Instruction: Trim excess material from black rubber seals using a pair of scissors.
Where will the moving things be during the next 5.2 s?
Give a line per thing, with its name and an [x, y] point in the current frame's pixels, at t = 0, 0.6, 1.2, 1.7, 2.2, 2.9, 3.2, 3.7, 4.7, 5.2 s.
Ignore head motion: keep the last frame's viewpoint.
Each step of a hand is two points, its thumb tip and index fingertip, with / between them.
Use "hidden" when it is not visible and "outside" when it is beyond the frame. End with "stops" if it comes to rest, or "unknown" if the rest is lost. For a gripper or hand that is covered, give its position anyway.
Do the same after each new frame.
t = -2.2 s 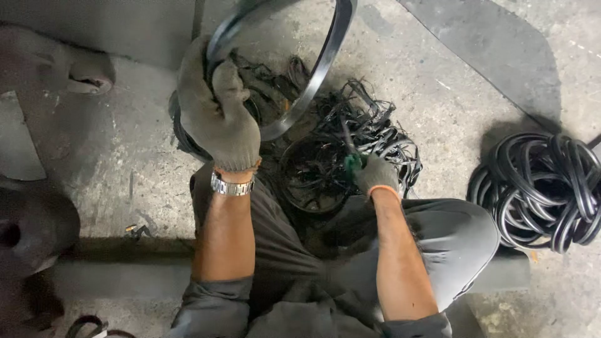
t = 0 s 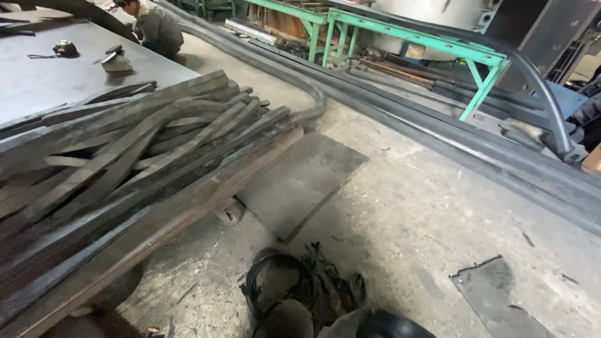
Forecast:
black rubber seal ring: [394, 327] [437, 316] [387, 269] [378, 269] [380, 275] [395, 269] [405, 279] [386, 275] [393, 280] [405, 294]
green-handled scissors: hidden outside outside [381, 326] [375, 320] [406, 271] [427, 302] [406, 303] [417, 310] [433, 313]
left hand: [357, 318]/[368, 322] [403, 264]/[411, 291] [402, 267]/[407, 278] [384, 251]/[390, 254] [387, 256]/[394, 263] [391, 248]/[407, 257] [397, 257]/[413, 258] [379, 245]/[396, 245] [384, 252]/[399, 257] [397, 285]/[405, 282]
right hand: [501, 292]/[484, 287] [478, 307]/[465, 305] outside outside outside outside outside outside outside outside

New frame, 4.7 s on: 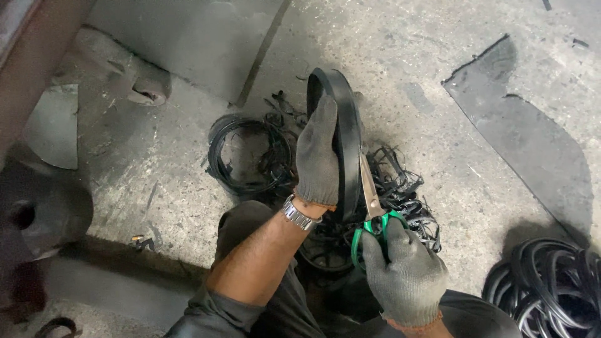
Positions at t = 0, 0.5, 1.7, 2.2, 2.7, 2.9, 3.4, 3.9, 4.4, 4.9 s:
black rubber seal ring: [344, 141] [361, 144] [326, 136] [332, 134] [350, 136] [355, 142] [352, 154] [326, 130] [326, 137] [334, 134]
green-handled scissors: [374, 208] [392, 200] [362, 212] [364, 209] [382, 208] [388, 207] [385, 211] [366, 210] stops
left hand: [327, 108]/[348, 106] [350, 138]/[359, 130] [302, 102]/[315, 92] [313, 107]/[330, 99] [344, 122]/[356, 114] [353, 134]/[361, 128] [337, 118]/[355, 133] [303, 97]/[326, 100] [303, 95]/[334, 95] [320, 108]/[343, 109]
right hand: [362, 235]/[389, 224] [381, 223]/[403, 217] [355, 237]/[378, 225] [355, 233]/[376, 230] [371, 234]/[394, 228] [378, 231]/[397, 220] [377, 233]/[397, 227] [362, 240]/[381, 221] [353, 236]/[375, 233] [357, 236]/[380, 228]

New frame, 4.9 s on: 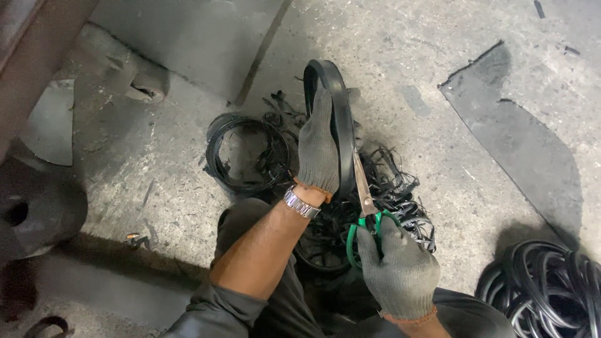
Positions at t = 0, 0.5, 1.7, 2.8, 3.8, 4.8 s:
black rubber seal ring: [339, 130] [351, 135] [355, 141] [360, 157] [338, 138] [382, 157]
green-handled scissors: [367, 205] [373, 202] [380, 200] [398, 201] [364, 209] [409, 200]
left hand: [327, 103]/[348, 106] [338, 104]/[360, 108] [365, 135]/[352, 107] [352, 116]/[370, 122] [322, 102]/[332, 105] [387, 146]/[386, 142]
right hand: [360, 230]/[382, 223] [365, 224]/[384, 216] [371, 223]/[386, 217] [395, 225]/[402, 215] [355, 231]/[376, 226] [402, 220]/[412, 221]

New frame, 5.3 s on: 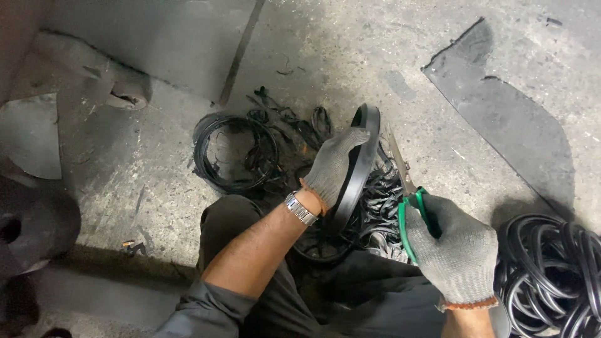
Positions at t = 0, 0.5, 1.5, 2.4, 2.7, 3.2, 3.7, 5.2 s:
black rubber seal ring: [359, 169] [327, 116] [307, 120] [326, 119] [336, 122] [361, 147] [357, 146] [304, 126]
green-handled scissors: [408, 186] [378, 190] [353, 194] [363, 188] [370, 188] [395, 175] [410, 176] [345, 197]
left hand: [361, 134]/[370, 134] [308, 91]/[329, 100] [285, 81]/[311, 82] [322, 103]/[336, 109] [334, 110]/[346, 113] [365, 131]/[374, 133] [349, 116]/[373, 120] [276, 86]/[303, 90]
right hand: [409, 205]/[422, 196] [378, 212]/[390, 199] [347, 217]/[368, 207] [357, 213]/[372, 196] [362, 213]/[379, 199] [389, 197]/[401, 188] [407, 196]/[415, 188] [339, 220]/[358, 209]

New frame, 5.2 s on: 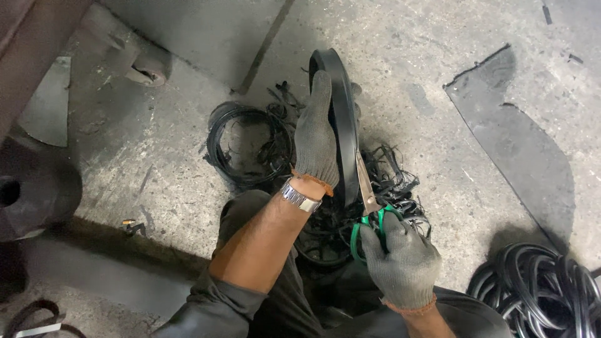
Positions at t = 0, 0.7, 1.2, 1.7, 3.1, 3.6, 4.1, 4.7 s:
black rubber seal ring: [342, 127] [362, 133] [372, 141] [385, 155] [334, 120] [344, 132] [368, 145] [370, 149]
green-handled scissors: [370, 203] [386, 199] [398, 198] [415, 190] [367, 201] [369, 199] [395, 191] [412, 192]
left hand: [323, 81]/[345, 90] [359, 103]/[375, 110] [374, 121]/[379, 114] [396, 137]/[397, 141] [317, 80]/[322, 68] [330, 91]/[338, 81] [377, 120]/[383, 131] [370, 115]/[386, 118]
right hand: [361, 226]/[383, 217] [378, 225]/[391, 212] [388, 222]/[401, 211] [407, 210]/[420, 204] [364, 226]/[378, 209] [359, 221]/[383, 216] [383, 213]/[398, 205] [410, 214]/[419, 206]

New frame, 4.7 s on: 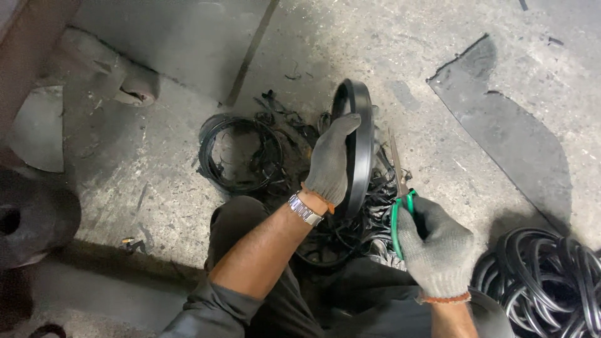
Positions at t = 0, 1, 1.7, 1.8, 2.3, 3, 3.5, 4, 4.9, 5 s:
black rubber seal ring: [357, 148] [326, 131] [338, 127] [341, 127] [350, 131] [379, 152] [366, 158] [326, 127] stops
green-handled scissors: [402, 188] [358, 198] [370, 195] [372, 195] [381, 194] [416, 179] [425, 178] [362, 195] [362, 202] [359, 200]
left hand: [353, 115]/[370, 117] [306, 85]/[330, 97] [337, 103]/[351, 108] [343, 107]/[357, 115] [359, 121]/[366, 117] [390, 150]/[392, 151] [362, 126]/[374, 136] [309, 90]/[328, 91] stops
right hand: [401, 210]/[410, 201] [348, 220]/[377, 211] [361, 219]/[380, 210] [363, 217]/[384, 206] [373, 217]/[389, 209] [411, 196]/[423, 193] [418, 199]/[432, 195] [359, 221]/[373, 205] [357, 224]/[375, 208] [355, 224]/[372, 207]

